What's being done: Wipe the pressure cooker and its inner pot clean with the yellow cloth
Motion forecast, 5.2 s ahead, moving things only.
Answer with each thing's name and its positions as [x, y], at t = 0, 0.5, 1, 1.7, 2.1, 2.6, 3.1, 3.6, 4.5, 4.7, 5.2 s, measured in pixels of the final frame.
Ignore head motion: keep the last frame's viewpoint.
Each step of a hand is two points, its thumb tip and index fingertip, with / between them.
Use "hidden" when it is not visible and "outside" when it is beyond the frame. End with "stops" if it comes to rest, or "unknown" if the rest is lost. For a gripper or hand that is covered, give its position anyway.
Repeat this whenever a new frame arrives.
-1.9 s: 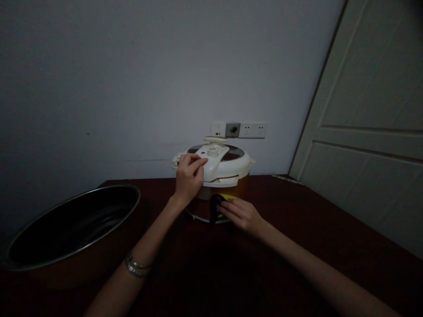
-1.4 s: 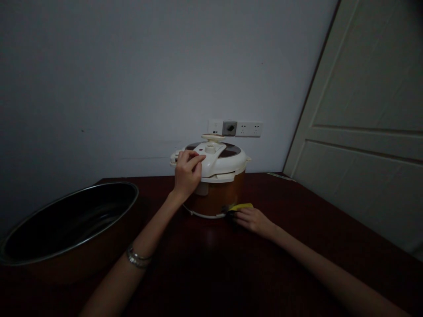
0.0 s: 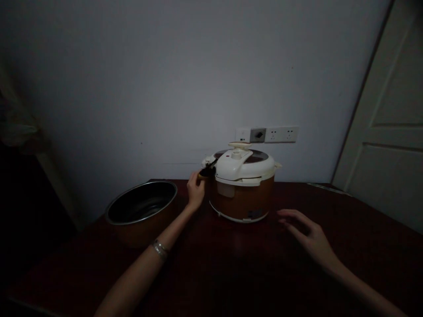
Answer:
yellow and black cloth: [207, 173] [210, 190] [205, 199] [210, 204] [220, 221] [268, 242] [274, 198] [269, 219] [221, 233] [213, 219] [246, 230]
left hand: [203, 181]/[204, 173] [203, 197]/[210, 190] [201, 203]/[205, 195] [211, 207]/[213, 203] [223, 221]/[225, 215] [254, 236]/[254, 225] [204, 209]/[206, 203] [207, 217]/[211, 212] [215, 224]/[214, 221] [208, 212]/[205, 211] [239, 221]/[235, 221]
right hand: [285, 223]/[279, 217] [287, 223]/[281, 218] [286, 223]/[281, 220] [288, 227]/[283, 222] [284, 230]/[279, 224] [272, 241]/[264, 232] [275, 195]/[273, 194] [270, 215]/[270, 218] [227, 249]/[227, 228] [229, 239]/[228, 223] [257, 239]/[259, 239]

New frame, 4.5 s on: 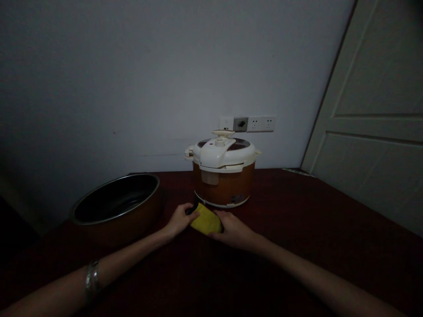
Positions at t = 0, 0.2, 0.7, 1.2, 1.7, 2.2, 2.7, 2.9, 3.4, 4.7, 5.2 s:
yellow and black cloth: [206, 220] [198, 208] [229, 214] [224, 229] [216, 216] [229, 214] [234, 210] [226, 212] [238, 215] [249, 215] [272, 239]
left hand: [200, 212]/[199, 210] [192, 202]/[190, 201] [223, 207]/[219, 208] [215, 217]/[210, 215] [209, 210]/[205, 218] [219, 208]/[217, 215] [224, 205]/[222, 214] [217, 204]/[216, 213] [229, 209]/[228, 218] [241, 212]/[242, 215] [239, 164]/[239, 171]
right hand: [212, 234]/[211, 215] [213, 225]/[213, 210] [239, 221]/[241, 221] [240, 240]/[229, 225] [222, 213]/[229, 223] [235, 208]/[238, 218] [240, 203]/[244, 212] [233, 204]/[237, 213] [244, 207]/[251, 216] [261, 209]/[257, 210] [277, 219]/[293, 239]

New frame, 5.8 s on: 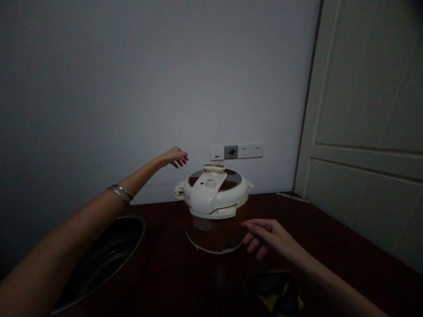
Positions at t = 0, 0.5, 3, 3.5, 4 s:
left hand: [189, 157]/[188, 162] [183, 182]/[184, 195] [213, 209]/[216, 217] [218, 214]/[224, 212] [217, 232]/[222, 224]
right hand: [246, 223]/[241, 225] [251, 180]/[250, 191] unknown

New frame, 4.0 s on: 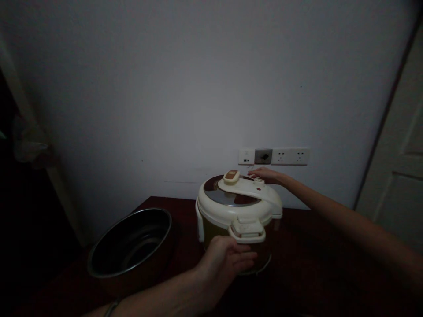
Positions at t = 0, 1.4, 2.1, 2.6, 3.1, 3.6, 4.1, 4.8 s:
yellow and black cloth: hidden [284, 256] [268, 260] [265, 266] [274, 238] [268, 247] [276, 234] [276, 226]
left hand: [240, 251]/[247, 241] [192, 202]/[195, 197] [194, 206]/[197, 202] stops
right hand: [250, 172]/[250, 175] [285, 245]/[282, 241] [269, 253]/[271, 247] [267, 256]/[269, 248] [276, 233]/[275, 226] [275, 238]/[266, 227] [279, 233]/[270, 222] unknown

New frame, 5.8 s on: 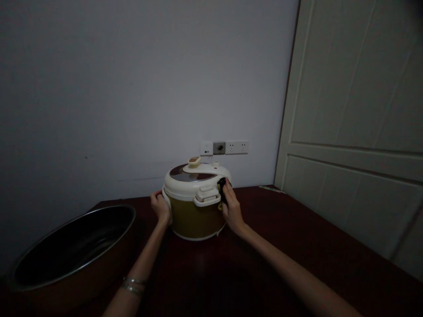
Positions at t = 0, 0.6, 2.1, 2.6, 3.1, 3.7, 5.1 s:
yellow and black cloth: [223, 193] [210, 242] [158, 186] [159, 183] [173, 191] [198, 206] [235, 237]
left hand: [160, 196]/[161, 192] [160, 195]/[162, 192] [166, 180]/[164, 183] [168, 178]/[168, 183] unknown
right hand: [226, 203]/[224, 186] [226, 255]/[208, 238] [231, 267]/[226, 269] unknown

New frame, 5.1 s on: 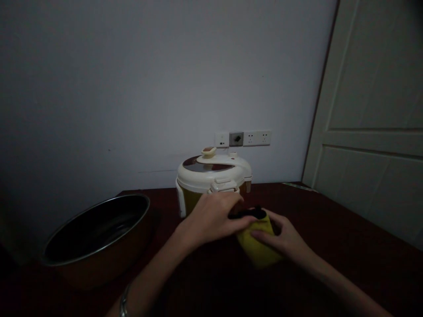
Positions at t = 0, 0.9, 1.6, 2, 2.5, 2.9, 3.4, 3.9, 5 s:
yellow and black cloth: [258, 238] [245, 189] [216, 186] [211, 186] [228, 182] [232, 178] [229, 186] [258, 208] [238, 241]
left hand: [248, 216]/[242, 210] [219, 198]/[209, 202] [199, 199]/[197, 201] [186, 169]/[186, 167] [192, 170]/[192, 171] stops
right hand: [253, 228]/[246, 211] [250, 191]/[237, 185] [217, 194]/[213, 186] [212, 191]/[204, 184] [228, 185]/[222, 181] [228, 177]/[224, 174] [204, 196]/[201, 193] [258, 210]/[254, 200] [238, 225]/[239, 227]

